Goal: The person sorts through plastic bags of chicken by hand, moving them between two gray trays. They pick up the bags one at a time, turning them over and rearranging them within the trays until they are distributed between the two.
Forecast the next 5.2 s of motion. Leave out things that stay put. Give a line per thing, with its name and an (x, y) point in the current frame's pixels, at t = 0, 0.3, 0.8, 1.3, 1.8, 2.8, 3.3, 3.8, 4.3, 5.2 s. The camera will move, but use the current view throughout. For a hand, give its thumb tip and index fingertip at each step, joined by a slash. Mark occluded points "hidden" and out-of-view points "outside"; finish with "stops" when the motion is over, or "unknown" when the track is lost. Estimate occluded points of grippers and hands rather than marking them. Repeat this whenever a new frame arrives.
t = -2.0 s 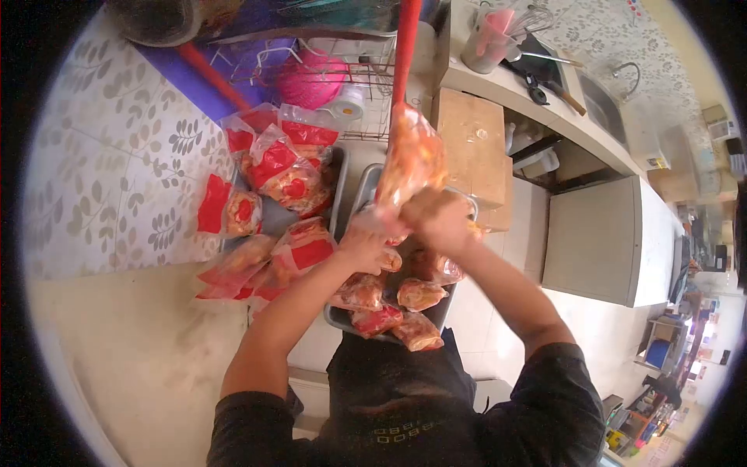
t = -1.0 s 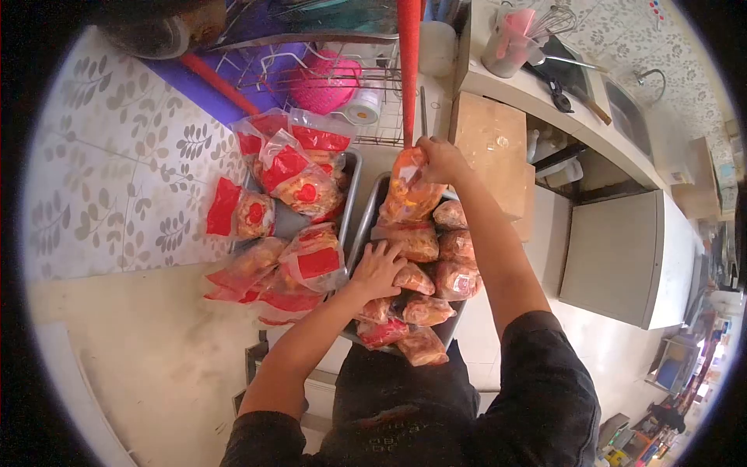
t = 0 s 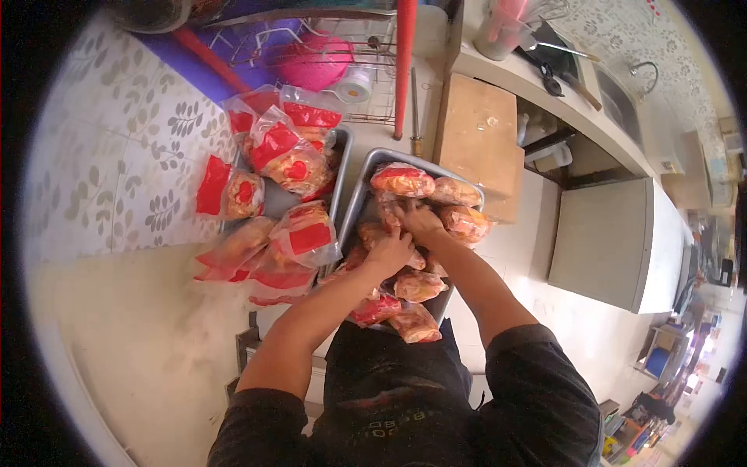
chicken bag with red stripe: (392, 214) (387, 212) (404, 214) (404, 214) (404, 214) (383, 202) (408, 216) (408, 216) (408, 216) (363, 216)
narrow clear chicken bag: (379, 239) (392, 250) (392, 238) (404, 244) (373, 235) (391, 244) (391, 244) (391, 244) (378, 240) (386, 248)
small red-labeled chicken bag: (376, 309) (376, 309) (376, 309) (386, 305) (348, 303) (354, 301) (353, 303) (358, 304) stops
left hand: (401, 254)/(402, 246) (377, 250)/(386, 238) (376, 263)/(382, 242) (388, 312)/(391, 289) (377, 311)/(379, 297) (365, 323)/(382, 304) (384, 318)/(390, 303) (429, 306)/(434, 296) (411, 259)/(419, 251) (353, 324)/(342, 302)
right hand: (409, 230)/(402, 205) (403, 234)/(398, 196) (425, 191)/(427, 182) (412, 280)/(413, 268) (384, 246)/(386, 230) (393, 216)/(401, 192) (468, 260)/(463, 252) (470, 252)/(464, 250) (461, 293)/(466, 286) (372, 230)/(369, 200)

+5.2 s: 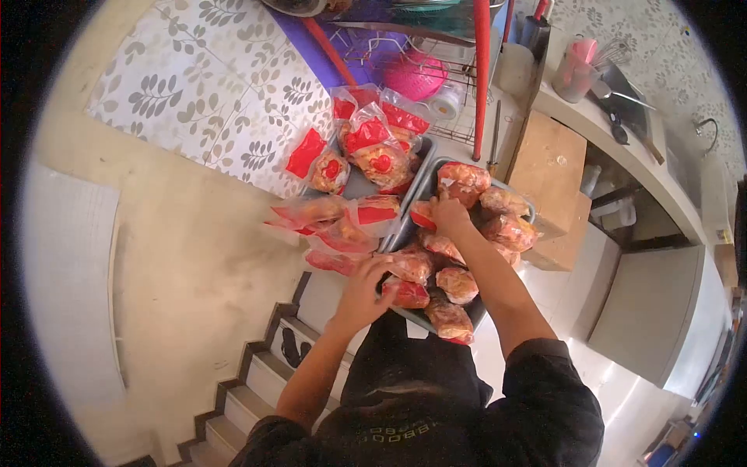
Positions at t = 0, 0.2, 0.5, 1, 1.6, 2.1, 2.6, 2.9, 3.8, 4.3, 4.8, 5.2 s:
chicken bag with red stripe: (430, 214) (427, 212) (438, 216) (444, 209) (455, 214) stops
narrow clear chicken bag: (441, 244) (441, 244) (441, 244) (428, 234) (428, 228) stops
chicken bag with red top and logo: (377, 152) (377, 152) (377, 152) (377, 152) (379, 152) (397, 155) (392, 145) (387, 144) (394, 200) stops
left hand: (393, 287)/(390, 263) (338, 266)/(332, 246) (307, 229)/(309, 212) (425, 207)/(438, 195) (373, 158)/(357, 141) (389, 165)/(383, 156) (385, 162)/(381, 156) (381, 159)/(378, 151) (379, 196)/(384, 174) (378, 192)/(382, 173) (366, 197)/(381, 180) (403, 137)/(394, 111)
right hand: (434, 226)/(437, 200) (430, 229)/(426, 207) (461, 249)/(470, 232) (437, 248)/(447, 238) (428, 245)/(445, 233) (429, 249)/(443, 239) (412, 228)/(423, 217) (416, 238)/(427, 228) (411, 235)/(423, 225) (415, 244)/(426, 236) (420, 254)/(430, 244) (416, 243)/(427, 233)

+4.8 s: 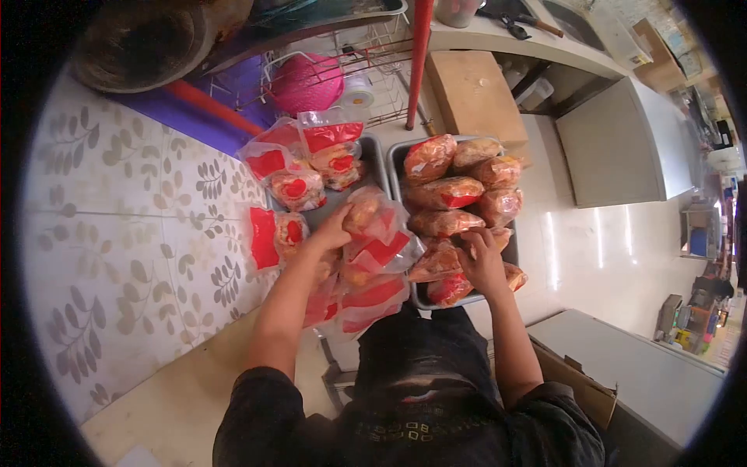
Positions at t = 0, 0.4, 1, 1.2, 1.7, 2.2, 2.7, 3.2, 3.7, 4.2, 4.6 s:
chicken bag with red top and logo: (370, 217) (366, 216) (366, 216) (366, 216) (366, 216) (366, 217) (321, 198) (329, 210) (343, 202) (334, 201) hidden
yellowish chicken bag with red top: (335, 152) (340, 139) (346, 144) (362, 173) (338, 141) (346, 161) stops
chicken bag with wide red band: (383, 252) (383, 252) (383, 252) (383, 252) (383, 252) (383, 252) (383, 252) (383, 252) (360, 232) (318, 248) (323, 216)
left hand: (352, 234)/(352, 208) (344, 152)/(315, 133) (347, 156)/(335, 153) (358, 204)/(356, 193) (337, 169)/(321, 158) (339, 206)/(337, 202) (300, 225)/(331, 214) (329, 220)/(311, 205) (326, 217)/(318, 211) (279, 240)/(291, 225) (295, 220)/(306, 218)
right hand: (462, 251)/(465, 236) (455, 244)/(459, 230) (446, 220)/(433, 226) (382, 149)/(354, 168) (346, 156)/(345, 128) (383, 227)/(376, 213) (347, 175)/(335, 170) (383, 181)/(391, 169) (360, 247)/(363, 235) (363, 218)/(357, 201) (336, 221)/(323, 188)

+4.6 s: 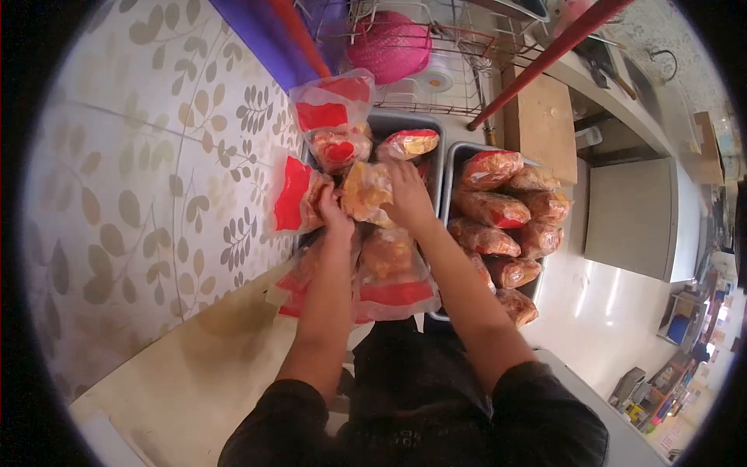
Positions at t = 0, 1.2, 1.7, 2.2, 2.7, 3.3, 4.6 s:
chicken bag with red top and logo: hidden (395, 203) (390, 208) (386, 205) (386, 204) (366, 202) (392, 197)
chicken bag with wide red band: (369, 193) (409, 167) (408, 160) stops
pinkish chicken bag with red top: (391, 266) (395, 253) (395, 261) (402, 248) (400, 253) (412, 240) (372, 229)
left hand: (329, 185)/(342, 187) (393, 179)/(385, 163) (360, 217)/(361, 201) (366, 219)/(361, 198) (376, 222)/(358, 193) (422, 193)/(421, 184) (376, 185)/(376, 179)
right hand: (381, 203)/(381, 163) (411, 260)/(406, 247) (415, 274)/(409, 261) (443, 246)/(450, 215) (368, 267)/(373, 248) (427, 245)/(429, 235) (392, 246)/(391, 220)

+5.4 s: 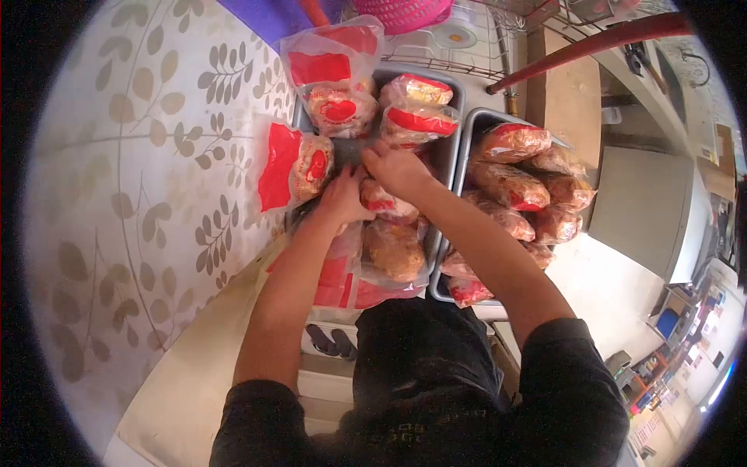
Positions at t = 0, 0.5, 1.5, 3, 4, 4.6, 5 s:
chicken bag with red top and logo: (376, 161) (403, 170) (409, 156) stops
pinkish chicken bag with red top: (386, 200) (409, 214) (383, 225) (388, 186) stops
brownish chicken bag with red top: (393, 251) (393, 251) (387, 266) (395, 252) (398, 261) stops
pair of long chicken bags: (335, 259) (335, 259) (335, 259) (335, 259) (336, 246) (346, 237) (324, 235)
left hand: (372, 213)/(364, 168) (399, 219)/(397, 207) (341, 228)/(346, 220) (392, 263)/(392, 241) (297, 302)/(297, 289) (313, 231)/(308, 218) (370, 283)/(361, 264)
right hand: (376, 169)/(373, 157) (431, 181)/(427, 172) (410, 261)/(404, 256) (381, 204)/(388, 197) (397, 229)/(369, 221) (353, 226)/(347, 211) (337, 236)/(337, 228)

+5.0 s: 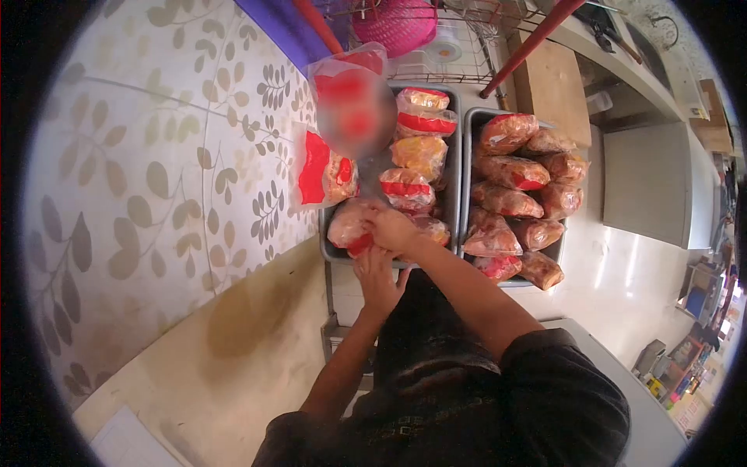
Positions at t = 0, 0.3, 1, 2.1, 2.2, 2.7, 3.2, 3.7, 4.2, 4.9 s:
small chicken bag with red top and logo: (330, 173) (330, 173) (346, 165) (353, 184) (355, 180) (359, 178) (365, 167) (366, 175) (359, 180) (359, 180)
pair of chicken bags with red tops: (353, 107) (353, 107) (353, 107) (357, 114) (356, 115) (363, 114) (397, 70) (358, 122) (360, 111) (362, 122)
left hand: (400, 266)/(390, 247) (365, 260)/(362, 249) (348, 168)/(334, 169) (378, 84)/(387, 55) (371, 91)/(377, 69) (365, 100)/(361, 90) (344, 103)/(345, 90) (357, 168)/(350, 155) (376, 146)/(373, 120) (404, 166)/(386, 137)
right hand: (367, 227)/(366, 221) (372, 207)/(377, 201) (357, 185)/(356, 194) (360, 199)/(350, 185) (363, 190)/(355, 175) (360, 182)/(361, 164) (431, 110)/(442, 73) (372, 123)/(378, 105) (412, 201)/(412, 182) (403, 236)/(401, 201)

